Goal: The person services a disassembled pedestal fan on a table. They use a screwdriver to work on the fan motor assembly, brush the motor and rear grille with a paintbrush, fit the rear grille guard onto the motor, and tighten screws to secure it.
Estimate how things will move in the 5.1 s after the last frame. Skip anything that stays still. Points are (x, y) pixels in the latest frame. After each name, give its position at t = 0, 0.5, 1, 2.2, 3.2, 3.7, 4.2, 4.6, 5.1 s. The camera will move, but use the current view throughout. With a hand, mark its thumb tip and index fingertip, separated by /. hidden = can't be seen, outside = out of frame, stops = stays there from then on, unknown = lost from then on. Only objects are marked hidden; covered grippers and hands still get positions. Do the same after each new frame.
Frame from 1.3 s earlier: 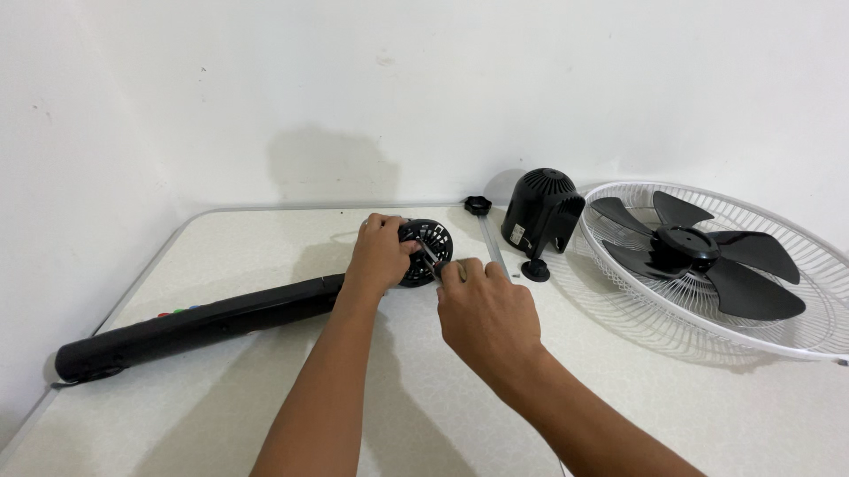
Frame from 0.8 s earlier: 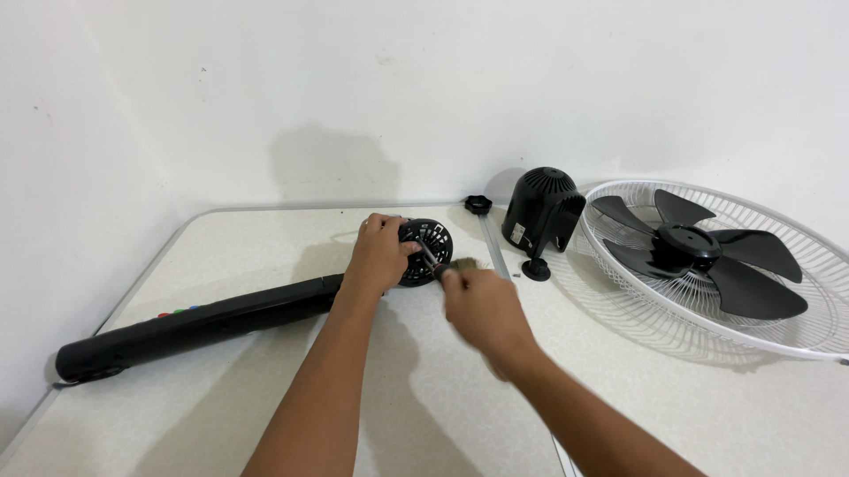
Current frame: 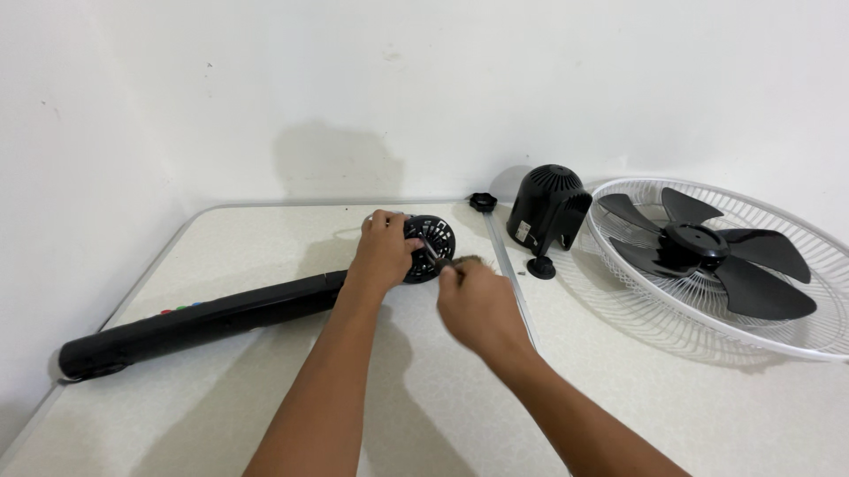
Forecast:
black and orange screwdriver: (444, 266) (447, 266) (446, 267) (444, 268) (515, 282) (513, 302) (510, 296) (500, 307) (504, 312)
left hand: (420, 241)/(406, 220) (419, 241)/(404, 221) (418, 241)/(405, 220) (420, 241)/(407, 220) (464, 296)/(459, 290) (486, 314)/(466, 287) (472, 290)/(454, 269) (444, 284)/(444, 281) (434, 299)/(446, 291)
right hand: (447, 270)/(452, 282) (456, 286)/(471, 275) (442, 279)/(453, 284) (447, 273)/(458, 268) (520, 289)/(522, 283) (523, 312)/(523, 302) (522, 302)/(518, 296) (517, 317)/(512, 310) (521, 323)/(513, 305)

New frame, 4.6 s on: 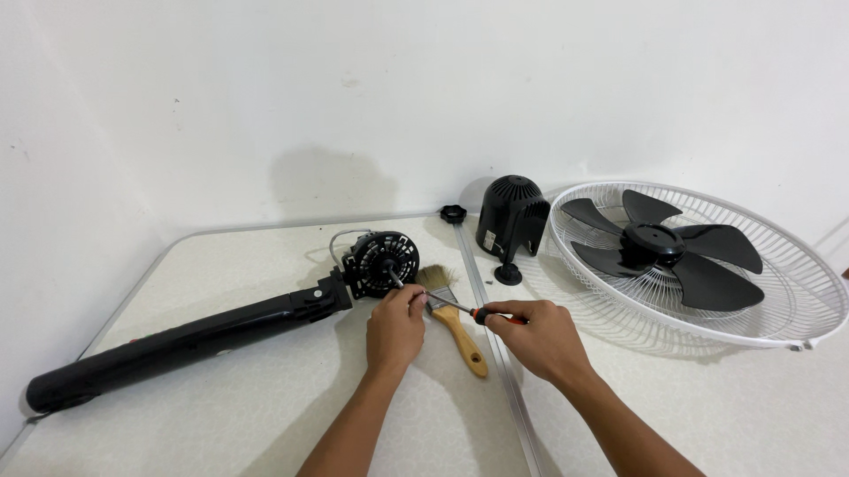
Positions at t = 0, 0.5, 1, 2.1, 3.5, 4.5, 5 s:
black and orange screwdriver: (476, 314) (479, 319) (482, 328) (402, 308) (398, 303) stops
left hand: (422, 296)/(422, 292) (414, 311)/(425, 302) (415, 314)/(427, 304) (373, 290)/(340, 254) (379, 285)/(346, 272) (395, 315)/(344, 248) (401, 299)/(344, 253)
right hand: (493, 323)/(489, 317) (495, 328)/(488, 312) (499, 328)/(495, 334) (412, 320)/(417, 304) (397, 321)/(416, 300) (409, 324)/(427, 321) (410, 328)/(419, 298)

